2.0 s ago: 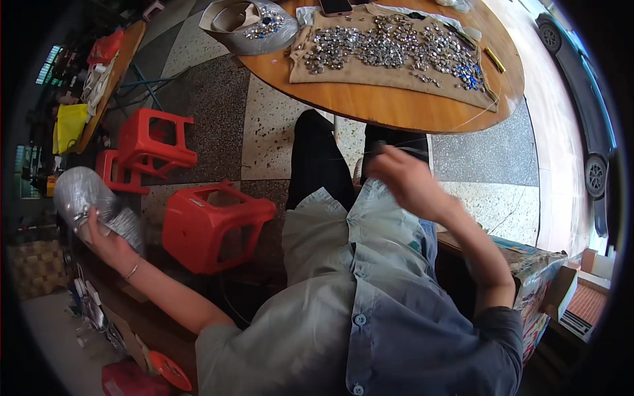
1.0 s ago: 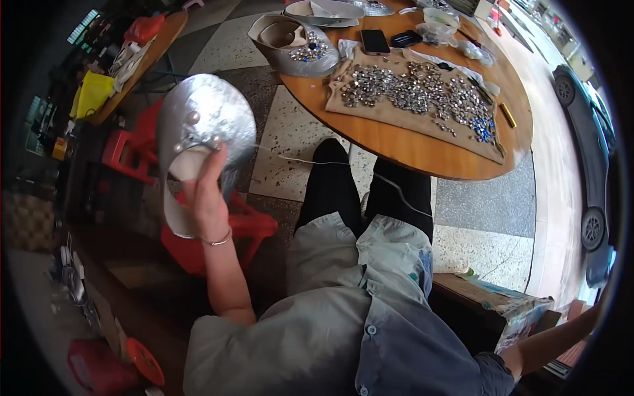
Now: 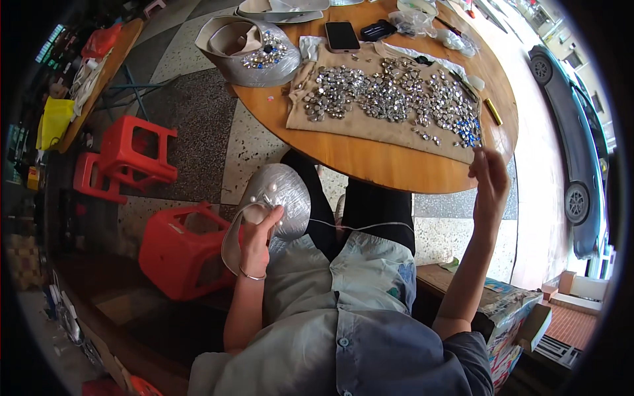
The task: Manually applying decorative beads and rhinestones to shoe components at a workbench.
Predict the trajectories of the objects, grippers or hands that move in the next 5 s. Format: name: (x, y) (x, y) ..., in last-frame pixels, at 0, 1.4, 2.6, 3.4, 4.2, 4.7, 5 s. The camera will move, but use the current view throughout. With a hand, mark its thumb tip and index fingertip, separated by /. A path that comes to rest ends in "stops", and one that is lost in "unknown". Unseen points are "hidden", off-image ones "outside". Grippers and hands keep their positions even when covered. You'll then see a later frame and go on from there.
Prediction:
silver visor-shaped piece with pearls: (271, 206) (285, 188) (300, 186) (308, 190) (318, 211) (339, 218) (327, 217)
needle with white thread: (474, 151) (332, 205) (335, 214) (329, 208) (333, 232) (351, 242) (357, 240)
left hand: (280, 209)/(271, 195) (307, 205)/(294, 179) (333, 220)/(318, 189) (337, 219)/(320, 181) (335, 242)/(330, 214) (343, 244)/(342, 224) (333, 237)/(327, 216)
right hand: (478, 153)/(472, 150) (345, 213)/(343, 203) (345, 219)/(344, 212) (347, 217)/(346, 206) (344, 237)/(344, 230) (359, 247)/(359, 241) (361, 245)/(363, 242)

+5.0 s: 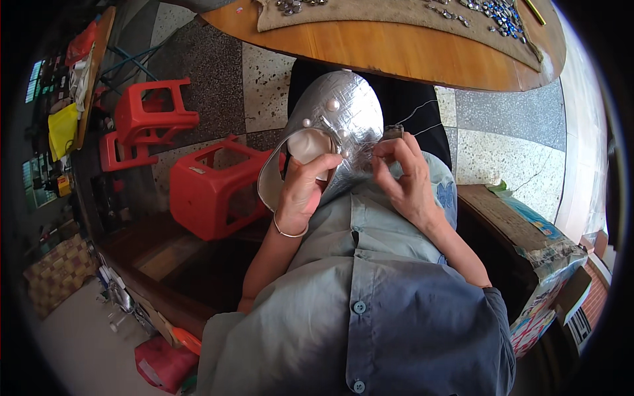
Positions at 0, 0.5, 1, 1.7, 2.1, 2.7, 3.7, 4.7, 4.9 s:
silver visor-shaped piece with pearls: (331, 129) (308, 118) (309, 117) (310, 116) (300, 134) (323, 114) (314, 115) (309, 126) (321, 106)
needle with white thread: (372, 155) (350, 149) (341, 141) (340, 143) (355, 144) (350, 143) (347, 140) (360, 139) (341, 135)
left hand: (341, 154)/(332, 128) (328, 141)/(317, 121) (331, 143)/(317, 120) (329, 142)/(318, 120) (338, 151)/(319, 127) (335, 141)/(328, 119) (326, 138)/(319, 121) (341, 147)/(330, 126) (333, 136)/(331, 119)
right hand: (379, 161)/(381, 156) (360, 156)/(363, 156) (351, 149)/(353, 151) (352, 150)/(352, 149) (353, 146)/(353, 147) (362, 149)/(359, 149) (360, 149)/(357, 149) (360, 135)/(358, 141) (352, 140)/(354, 138)

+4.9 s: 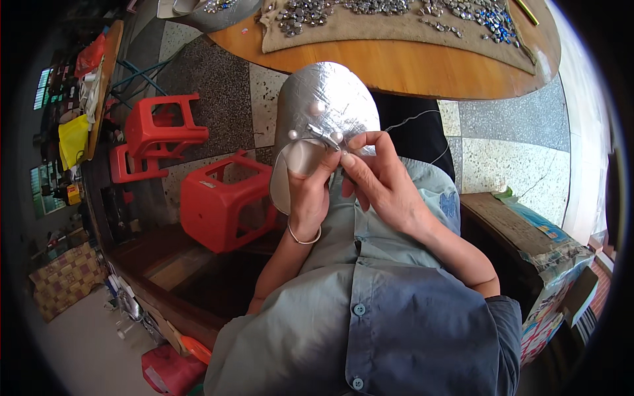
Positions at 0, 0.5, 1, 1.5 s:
left hand: (336, 152)/(334, 136) (338, 153)/(333, 132) (343, 149)/(334, 130) (338, 172)/(313, 99)
right hand: (353, 155)/(356, 153) (355, 159)/(365, 163) (347, 174)/(343, 156) (372, 143)/(361, 124)

